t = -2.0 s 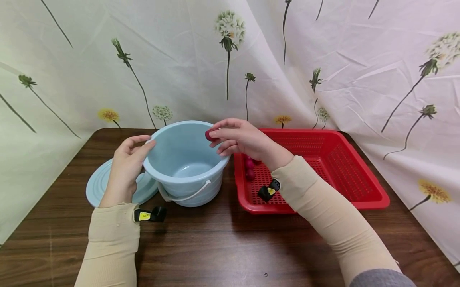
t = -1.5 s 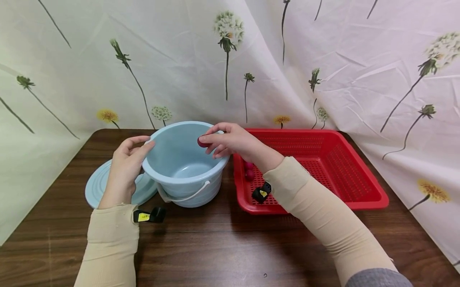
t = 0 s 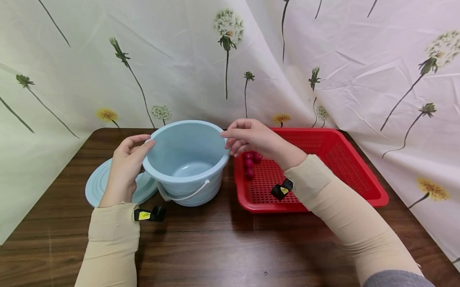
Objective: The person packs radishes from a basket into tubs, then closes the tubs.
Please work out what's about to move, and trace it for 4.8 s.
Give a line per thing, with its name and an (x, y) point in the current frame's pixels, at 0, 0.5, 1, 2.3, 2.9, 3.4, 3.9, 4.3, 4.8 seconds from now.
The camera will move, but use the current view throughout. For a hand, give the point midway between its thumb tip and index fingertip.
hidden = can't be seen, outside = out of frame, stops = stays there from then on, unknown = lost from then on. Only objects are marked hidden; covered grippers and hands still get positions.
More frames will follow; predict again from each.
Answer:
red radish: (249, 173) (249, 173) (249, 173) (252, 172) (252, 166) (247, 154) (236, 138) (223, 131) (201, 136)
right hand: (216, 136) (233, 149) (239, 166) (241, 177) (241, 167) (239, 152) (229, 135) (217, 128) (196, 133)

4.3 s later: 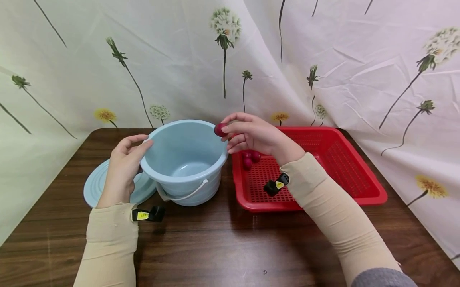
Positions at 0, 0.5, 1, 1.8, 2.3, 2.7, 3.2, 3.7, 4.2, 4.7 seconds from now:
red radish: (221, 130) (199, 136) (204, 169) stops
red radish: (255, 157) (255, 157) (255, 157) (255, 157) (255, 157) (255, 157) (255, 158) (256, 151) (254, 132) (249, 120)
right hand: (215, 127) (193, 133) (193, 140) (224, 133) (238, 138) (244, 142) (244, 155) (244, 152) (244, 133) (239, 121)

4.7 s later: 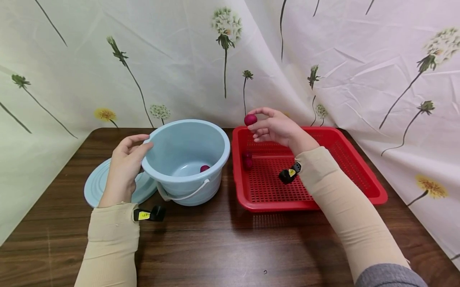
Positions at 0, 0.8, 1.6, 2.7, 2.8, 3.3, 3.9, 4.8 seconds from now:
red radish: (250, 120) (212, 124) (183, 167) stops
red radish: (248, 163) (248, 163) (248, 163) (248, 163) (248, 162) (249, 157) (249, 144) (247, 133)
right hand: (240, 121) (205, 123) (219, 128) (236, 162) (236, 162) (237, 157) (237, 141) (239, 128)

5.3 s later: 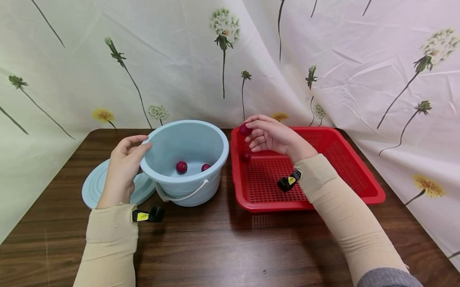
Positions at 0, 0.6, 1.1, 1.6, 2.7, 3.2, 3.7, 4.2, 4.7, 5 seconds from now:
red radish: (245, 129) (235, 129) (219, 132) (204, 132) (186, 174) stops
right hand: (237, 124) (226, 124) (211, 127) (196, 128) (190, 136) (194, 134) (216, 128) (232, 138) (233, 152) (234, 156)

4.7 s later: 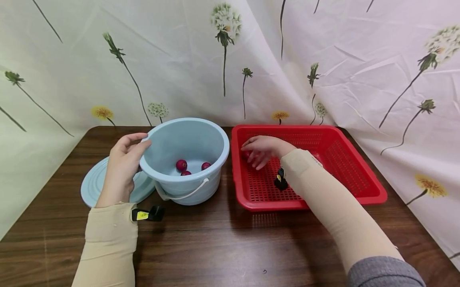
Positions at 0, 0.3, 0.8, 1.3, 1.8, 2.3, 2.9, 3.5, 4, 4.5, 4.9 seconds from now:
red radish: (246, 155) (246, 155) (248, 157) (248, 156) (247, 153) (248, 144) (248, 135) (247, 126) (240, 121) (224, 124) (211, 129)
right hand: (233, 150) (234, 154) (238, 153) (235, 157) (234, 156) (235, 145) (235, 136) (234, 125) (228, 119) (212, 121) (199, 127)

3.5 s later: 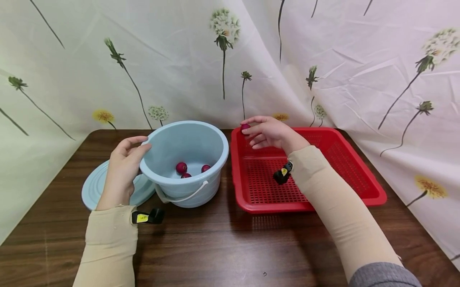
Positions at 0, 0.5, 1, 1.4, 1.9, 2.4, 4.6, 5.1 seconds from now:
red radish: (246, 128) (239, 124) (223, 126) (210, 131) (204, 138) (203, 141) hidden hidden
left hand: (140, 141) (140, 140) (139, 140) (140, 140) (140, 141) (140, 141) (70, 164) unknown
right hand: (233, 127) (227, 121) (211, 124) (199, 129) (194, 136) (194, 137) (127, 201) (129, 189)

